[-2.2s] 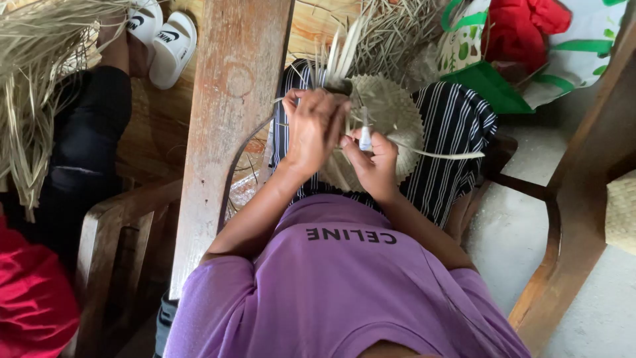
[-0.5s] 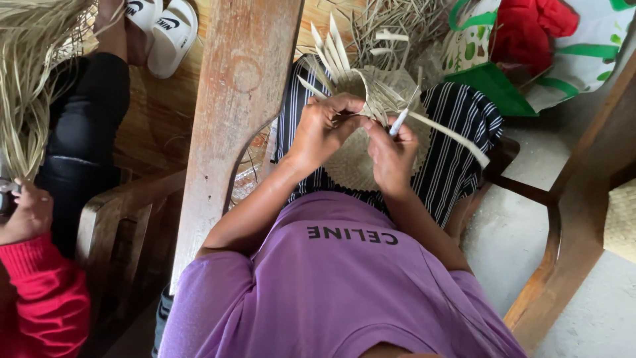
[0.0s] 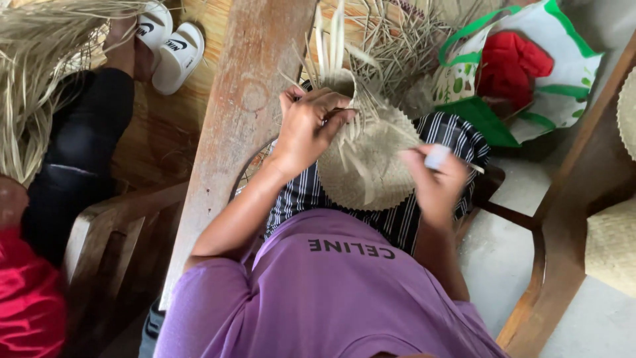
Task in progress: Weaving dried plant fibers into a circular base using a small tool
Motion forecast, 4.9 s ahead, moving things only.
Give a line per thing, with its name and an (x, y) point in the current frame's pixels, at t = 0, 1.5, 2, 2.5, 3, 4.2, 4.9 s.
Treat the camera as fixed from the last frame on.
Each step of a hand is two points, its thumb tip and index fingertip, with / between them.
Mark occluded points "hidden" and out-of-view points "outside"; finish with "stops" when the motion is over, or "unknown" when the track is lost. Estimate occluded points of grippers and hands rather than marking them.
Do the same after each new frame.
small unfinished woven basket with loose strands: (348, 94) (252, 39) (256, 27) (329, 77) (381, 115) (414, 130) (476, 94)
small white-handled weaving tool: (436, 157) hidden hidden hidden hidden hidden (514, 212)
left hand: (351, 117)/(351, 109) (266, 66)/(265, 63) (255, 65)/(268, 58) (322, 94)/(325, 104) (364, 144)/(376, 136) (404, 154)/(379, 155) (465, 140)/(465, 134)
right hand: (397, 152)/(408, 151) (482, 202)/(480, 208) (463, 237)/(466, 233) (461, 217)/(454, 227) (471, 219)/(474, 220) (461, 250)/(457, 246) (467, 209)/(531, 174)

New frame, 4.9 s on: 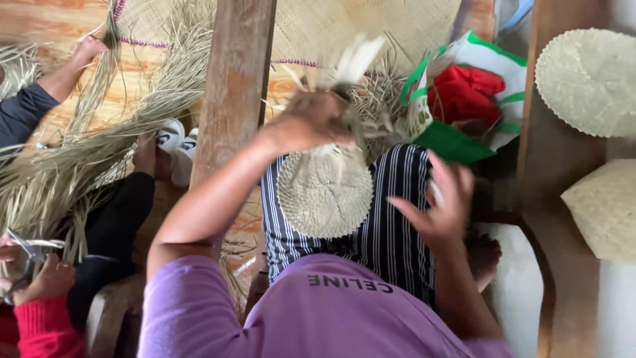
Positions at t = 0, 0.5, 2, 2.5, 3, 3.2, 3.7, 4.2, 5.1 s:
small unfinished woven basket with loose strands: (343, 104) (405, 145) (557, 240) (468, 181) (365, 191) (394, 198) (450, 176) (320, 181) (240, 168)
round woven disc with serrated edge: (324, 189) (324, 189) (292, 184) (361, 171) (307, 200) (330, 199) (313, 198) (296, 207) (296, 207)
small white-handled weaving tool: (431, 194) hidden hidden hidden hidden hidden hidden hidden (296, 153)
left hand: (352, 141)/(351, 136) (274, 168)/(256, 146) (196, 221)/(201, 185) (288, 196)/(304, 183) (264, 213)/(251, 194) (281, 213)/(273, 191) (280, 210)/(267, 186) (226, 212)/(205, 188) (249, 184)/(248, 182)
right hand: (392, 203)/(431, 158) (398, 165)/(411, 141) outside (486, 200)/(476, 171) (379, 204)/(375, 191) (402, 210)/(400, 192) (462, 211)/(446, 186) (325, 211)/(341, 180) (272, 193)/(276, 129)

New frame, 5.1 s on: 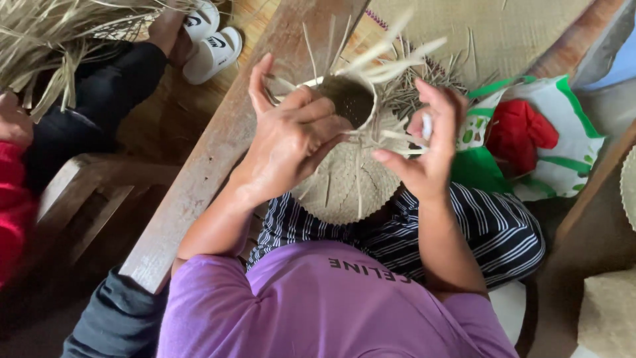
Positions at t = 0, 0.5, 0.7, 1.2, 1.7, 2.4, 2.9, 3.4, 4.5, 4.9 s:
small unfinished woven basket with loose strands: (350, 109) (351, 109) (356, 112) (371, 108) (372, 106) (365, 107) (346, 122) (341, 131) (325, 109) (318, 110)
small white-handled weaving tool: (426, 125) (389, 119) (396, 119) (409, 124) (436, 119) (420, 142) (395, 136) (370, 161) (343, 156) (337, 161)
left hand: (352, 133)/(349, 130) (348, 123)/(357, 121) (341, 121)/(342, 84) (338, 128)/(292, 16) (365, 126)/(373, 78) (380, 116)/(378, 74) (342, 132)/(344, 117) (336, 123)/(339, 130) (313, 129)/(322, 116) (308, 123)/(311, 123)
right hand: (373, 155)/(414, 85) (356, 143)/(373, 104) (359, 142)/(376, 98) (373, 140)/(386, 98) (410, 128)/(426, 89) (390, 143)/(396, 115) (400, 150)/(388, 118) (373, 179)/(367, 143) (349, 170)/(336, 140) (343, 172)/(333, 142)

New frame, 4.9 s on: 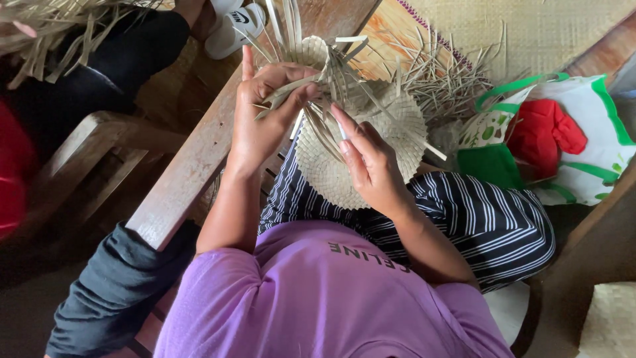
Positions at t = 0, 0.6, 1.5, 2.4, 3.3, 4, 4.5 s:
small unfinished woven basket with loose strands: (326, 74) (337, 63) (344, 71) (353, 79) (367, 91) (357, 87) (359, 92)
small white-handled weaving tool: (341, 129) (357, 134) hidden hidden hidden hidden hidden
left hand: (314, 85)/(317, 87) (331, 96)/(329, 74) (347, 104)/(342, 94) (350, 106)/(342, 89) (374, 125)/(365, 114) (349, 127)/(347, 116) (351, 131)/(346, 119)
right hand: (346, 142)/(338, 109) (361, 143)/(355, 109) (379, 143)/(358, 117) (375, 135)/(359, 114) (378, 142)/(383, 137) (373, 139)/(362, 124) (379, 149)/(355, 126)

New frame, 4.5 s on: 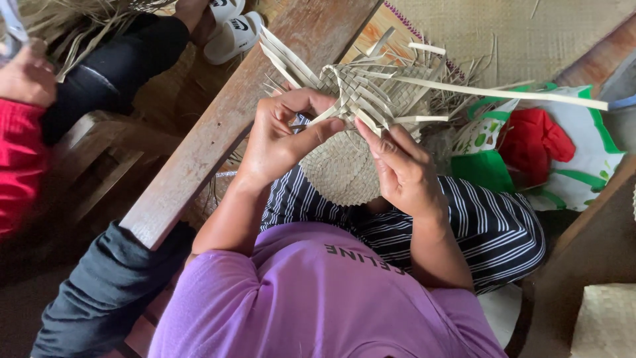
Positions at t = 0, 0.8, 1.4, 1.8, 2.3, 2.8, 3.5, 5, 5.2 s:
small unfinished woven basket with loose strands: (356, 89) (355, 96) (355, 92) (341, 98) (344, 100) (346, 98) (343, 101) (335, 98) (333, 101)
small white-handled weaving tool: hidden (362, 133) (357, 128) (354, 134) (359, 131) (359, 130) (359, 134) (351, 130) (345, 130)
left hand: (348, 126)/(343, 115) (349, 130)/(346, 125) (339, 125)/(340, 110) (313, 115)/(317, 94) (319, 125)/(328, 123) (325, 115)/(322, 105) (329, 116)/(326, 108) (330, 111)/(317, 106) (322, 110)/(314, 106)
right hand: (375, 145)/(352, 122) (369, 147)/(361, 142) (356, 135)/(354, 130) (354, 140)/(357, 135) (353, 138)/(357, 133) (356, 141)/(362, 140) (358, 145)/(364, 145) (353, 138)/(349, 127) (347, 138)/(343, 126)

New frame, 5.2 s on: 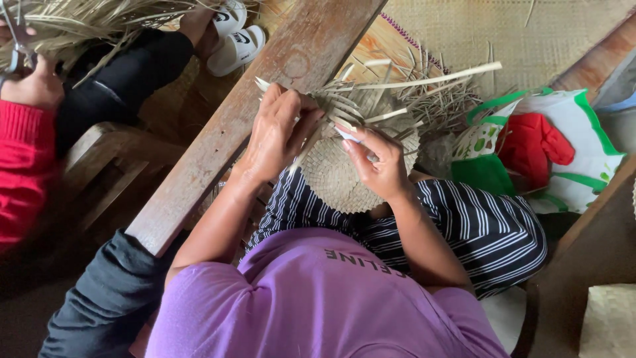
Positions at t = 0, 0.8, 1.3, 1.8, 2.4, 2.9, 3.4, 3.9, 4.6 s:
small unfinished woven basket with loose strands: (333, 105) (334, 106) (317, 113) (333, 114) (348, 110) (337, 98) (340, 116) (329, 128) (328, 119)
small white-handled weaving tool: (345, 133) (337, 134) (342, 139) (346, 143) (353, 150) (359, 156) (342, 167) (312, 162) (319, 160)
left hand: (322, 114)/(315, 111) (317, 121)/(328, 113) (316, 126)/(323, 117) (330, 115)/(335, 107) (338, 108)/(333, 103) (314, 86)/(317, 87) (320, 107)/(328, 107) (319, 123)/(324, 114) (318, 132)/(311, 91)
right hand: (347, 140)/(344, 129) (343, 139)/(327, 127) (338, 149)/(317, 134) (351, 153)/(340, 128) (352, 155)/(347, 135) (360, 167)/(353, 139) (332, 152)/(334, 142) (323, 137)/(319, 140) (328, 137)/(329, 143)

